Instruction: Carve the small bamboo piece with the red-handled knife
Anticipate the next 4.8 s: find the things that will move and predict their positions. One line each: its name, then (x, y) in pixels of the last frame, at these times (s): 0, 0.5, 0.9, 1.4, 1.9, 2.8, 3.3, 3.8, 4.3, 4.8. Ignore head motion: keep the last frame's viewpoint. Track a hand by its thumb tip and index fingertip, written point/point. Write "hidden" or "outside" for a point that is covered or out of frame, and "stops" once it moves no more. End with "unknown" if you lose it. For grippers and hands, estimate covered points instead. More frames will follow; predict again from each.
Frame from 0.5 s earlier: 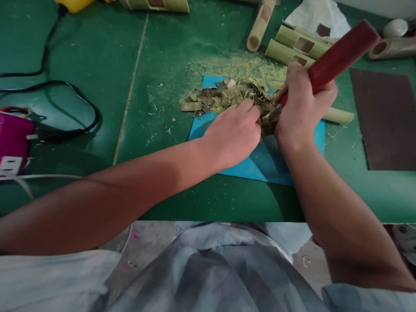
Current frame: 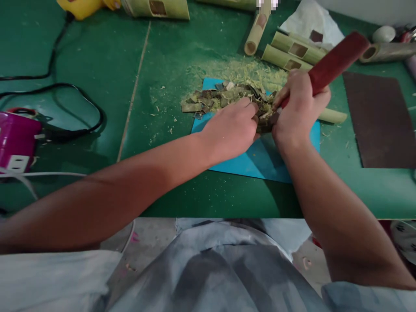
red-handled carving knife: (320, 75) (319, 76) (311, 72) (322, 76) (319, 77) (320, 73) (402, 63) (345, 119) (281, 93) (224, 44)
small green bamboo piece: (262, 124) (263, 125) (263, 125) (263, 125) (262, 125) (262, 125) (262, 142) (276, 143) (276, 143) (258, 147)
left hand: (255, 132)/(247, 129) (253, 133)/(249, 130) (255, 134)/(251, 132) (254, 132)/(248, 132) (253, 133)/(248, 133) (255, 135)/(248, 131) (252, 141)/(256, 134) (272, 137)/(293, 113) (275, 122)/(282, 102) (249, 53)/(237, 47)
right hand: (291, 60)/(288, 94) (298, 52)/(290, 93) (280, 59)/(281, 89) (297, 65)/(290, 96) (293, 56)/(277, 89) (302, 50)/(292, 93) outside/(355, 76) (298, 112)/(303, 95) (314, 110)/(283, 95) (251, 126)/(229, 136)

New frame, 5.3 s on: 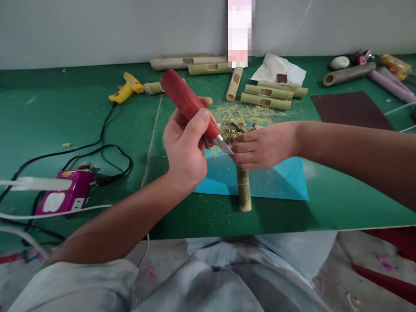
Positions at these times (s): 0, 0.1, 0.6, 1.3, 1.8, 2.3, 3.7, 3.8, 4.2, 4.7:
red-handled carving knife: (195, 111) (185, 99) (211, 130) (213, 140) (213, 130) (213, 133) (217, 128) (216, 128) stops
small green bamboo piece: (243, 178) (241, 175) (242, 159) (240, 165) (237, 166) stops
left hand: (208, 108)/(207, 104) (200, 99)/(203, 97) (233, 134)/(225, 127) (231, 145)/(229, 145) (240, 134)/(229, 141) (238, 130)/(229, 144) (245, 128)/(231, 141) (245, 128)/(231, 143) (239, 125)/(231, 141) (238, 127)/(232, 141)
right hand: (240, 164)/(241, 163) (245, 162)/(247, 162) (243, 167)/(250, 160) (240, 169)/(245, 165) (238, 170)/(242, 169) stops

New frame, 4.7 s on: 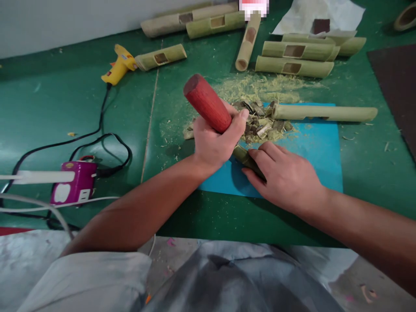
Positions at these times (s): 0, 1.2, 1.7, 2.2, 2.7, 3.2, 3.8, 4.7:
red-handled carving knife: (214, 111) (213, 108) (213, 109) (217, 108) (215, 110) (214, 105) (210, 110) (219, 127)
left hand: (250, 107)/(240, 127) (250, 110)/(238, 127) (242, 113)/(236, 128) (252, 116)/(238, 128) (257, 116)/(240, 130) (252, 104)/(228, 138) (247, 111)/(240, 131) (261, 129)/(247, 143)
right hand: (246, 165)/(250, 163) (246, 166)/(249, 164) (246, 166)/(249, 164) (246, 165)/(249, 163) (247, 165)/(250, 163) (245, 167)/(247, 166) (256, 163)/(253, 158) (253, 163)/(251, 157)

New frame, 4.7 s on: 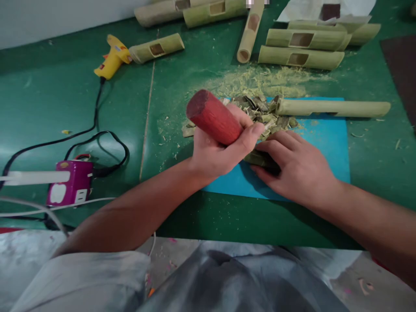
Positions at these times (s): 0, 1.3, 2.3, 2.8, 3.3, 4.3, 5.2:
red-handled carving knife: (221, 124) (219, 107) (232, 118) (232, 114) (233, 118) (220, 122) (210, 113)
left hand: (267, 126)/(250, 141) (266, 112)/(244, 135) (273, 119)/(245, 144) (274, 113)/(248, 139) (271, 119)/(245, 143) (253, 118)/(246, 129) (241, 104)/(234, 124)
right hand: (256, 162)/(254, 155) (249, 162)/(253, 161) stops

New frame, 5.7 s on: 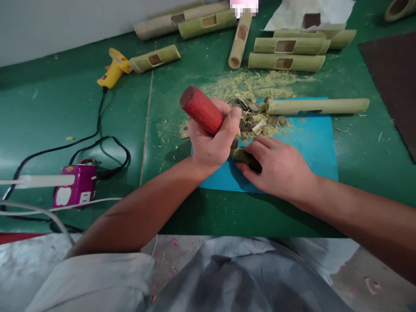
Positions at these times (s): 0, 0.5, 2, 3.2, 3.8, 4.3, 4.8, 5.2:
red-handled carving knife: (209, 117) (204, 114) (207, 111) (212, 118) (224, 105) (218, 111) (222, 103) (216, 110)
left hand: (240, 108)/(230, 124) (239, 110)/(228, 132) (238, 102)/(229, 132) (250, 110)/(236, 132) (256, 107)/(233, 140) (252, 104)/(236, 127) (256, 105)/(234, 133) (250, 100)/(236, 123)

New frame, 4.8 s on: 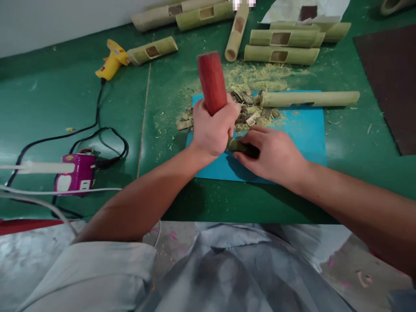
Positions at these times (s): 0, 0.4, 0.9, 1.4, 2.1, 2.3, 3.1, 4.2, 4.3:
red-handled carving knife: (215, 93) (209, 99) (206, 96) (204, 101) (200, 105) (201, 105) (199, 101) (216, 107) (201, 94)
left hand: (247, 94)/(227, 124) (240, 89)/(230, 114) (232, 87)/(227, 115) (228, 90)/(224, 113) (231, 97)/(224, 116) (232, 98)/(226, 116) (238, 99)/(226, 121) (245, 98)/(225, 132) (237, 93)/(224, 125)

